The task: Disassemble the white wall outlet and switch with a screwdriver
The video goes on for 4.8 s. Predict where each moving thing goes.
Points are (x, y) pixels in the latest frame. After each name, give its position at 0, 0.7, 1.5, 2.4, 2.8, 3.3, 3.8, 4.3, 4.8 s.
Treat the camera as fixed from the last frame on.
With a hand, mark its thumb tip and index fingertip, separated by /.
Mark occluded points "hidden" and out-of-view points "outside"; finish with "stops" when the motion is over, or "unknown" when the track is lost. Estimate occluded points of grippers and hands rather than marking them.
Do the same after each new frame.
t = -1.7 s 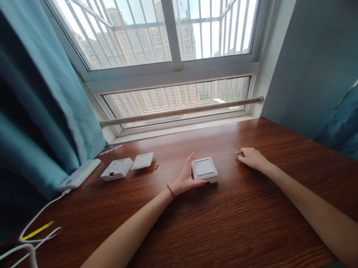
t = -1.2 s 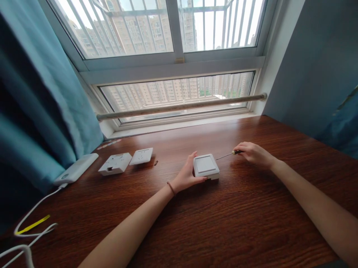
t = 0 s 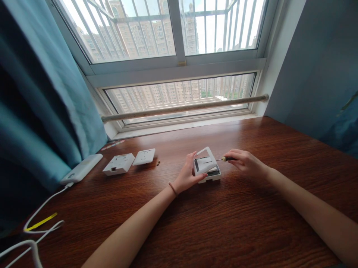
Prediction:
yellow and black screwdriver: (225, 159) (227, 167) (237, 146) (248, 149) (245, 146) (233, 159) (232, 163) (230, 162) (226, 168)
white square switch frame: (205, 162) (208, 165) (224, 152) (241, 155) stops
left hand: (206, 175)/(199, 153) (210, 180)/(197, 155) (210, 183)/(201, 154) (209, 184)/(207, 161) (210, 181)/(208, 163) stops
right hand: (230, 162)/(224, 159) (218, 173)/(220, 173) (234, 152)/(236, 160) (250, 154)/(249, 155) (243, 151)/(245, 150) (233, 162)/(232, 155) (230, 164)/(231, 162) (231, 164)/(232, 158) (225, 168)/(232, 173)

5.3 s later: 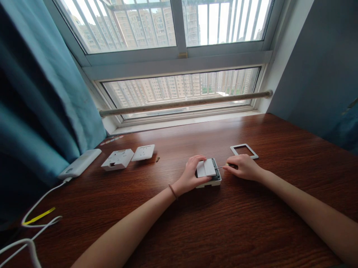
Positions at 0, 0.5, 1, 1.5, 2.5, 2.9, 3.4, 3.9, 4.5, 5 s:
yellow and black screwdriver: (227, 165) (228, 167) (255, 138) (259, 145) (245, 144) (229, 162) stops
white switch rocker: (209, 167) (210, 168) (245, 148) (251, 153) stops
right hand: (225, 167)/(232, 170) (219, 171)/(219, 171) (246, 149)/(247, 147) (253, 156)/(257, 154) (243, 149)/(249, 151) (229, 165)/(235, 161) (232, 161)/(232, 159) (228, 165)/(231, 162) (228, 167)/(232, 164) (227, 167)/(232, 166)

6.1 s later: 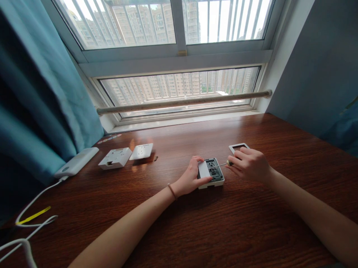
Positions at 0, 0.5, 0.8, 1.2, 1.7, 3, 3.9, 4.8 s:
yellow and black screwdriver: (228, 163) (229, 162) (228, 162) (227, 163) (224, 189) (243, 145) (237, 144) (223, 190)
white switch rocker: (204, 170) (204, 170) (204, 170) (202, 168) (208, 188) (240, 151) stops
left hand: (211, 178)/(205, 161) (211, 179)/(206, 162) (211, 178)/(206, 161) (210, 177)/(204, 159) (210, 193)/(204, 179) (213, 183)/(211, 164) (213, 182)/(212, 165) (205, 183)/(214, 178)
right hand: (228, 165)/(234, 163) (230, 164)/(234, 162) (227, 165)/(232, 165) (225, 165)/(230, 165) (216, 191)/(214, 188) (243, 151)/(244, 150) (236, 150)/(236, 147) (225, 192)/(220, 183)

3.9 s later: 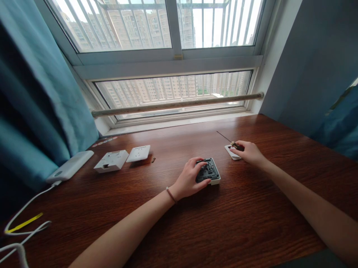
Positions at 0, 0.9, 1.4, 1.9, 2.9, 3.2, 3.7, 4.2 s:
yellow and black screwdriver: (233, 144) (219, 186) (174, 146) (180, 149) (187, 153) (194, 148) (206, 156) (192, 146)
left hand: (210, 181)/(208, 164) (203, 181)/(211, 176) (182, 151)/(182, 148) (188, 156)/(188, 153) (196, 160)/(191, 157) (204, 157)/(202, 152) (212, 166)/(211, 161) (196, 155)/(198, 152)
right hand: (231, 149)/(232, 147) (222, 189)/(217, 180) (212, 185)/(210, 152) (214, 187)/(210, 156) (214, 186)/(209, 157) (212, 186)/(208, 157) (212, 186)/(204, 160) (213, 189)/(205, 160)

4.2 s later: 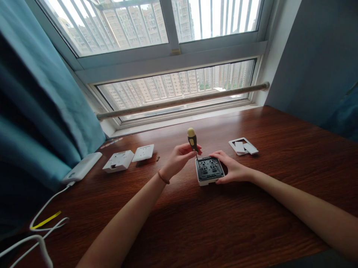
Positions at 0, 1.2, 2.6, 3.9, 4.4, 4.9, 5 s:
yellow and black screwdriver: (194, 144) (190, 145) (190, 145) (184, 146) (188, 144) stops
left hand: (199, 153)/(200, 149) (197, 156)/(195, 149) (200, 152)/(200, 143) (199, 153)/(198, 144) (195, 150)/(196, 141) stops

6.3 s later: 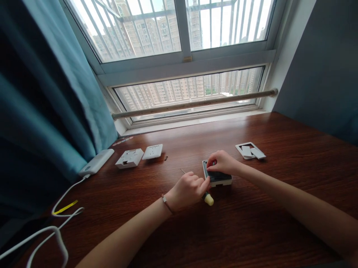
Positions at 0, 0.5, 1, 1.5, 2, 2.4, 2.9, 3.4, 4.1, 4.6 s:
yellow and black screwdriver: (204, 194) (205, 197) (205, 196) (184, 152) (186, 153) (187, 154) (196, 144) (201, 147) (200, 144) (194, 148)
left hand: (209, 189)/(210, 181) (207, 186)/(210, 181) (209, 186)/(210, 182) (191, 156)/(186, 149) (192, 156)/(188, 152) (194, 157)/(190, 153) (207, 150)/(205, 149) (209, 156)/(209, 150) (206, 154)/(208, 149) (209, 154)/(206, 146)
right hand: (209, 169)/(207, 170) (208, 167)/(210, 171) (211, 163)/(210, 165) (229, 184)/(222, 152) (228, 185)/(222, 152) (228, 185)/(221, 153) (228, 184)/(220, 156) stops

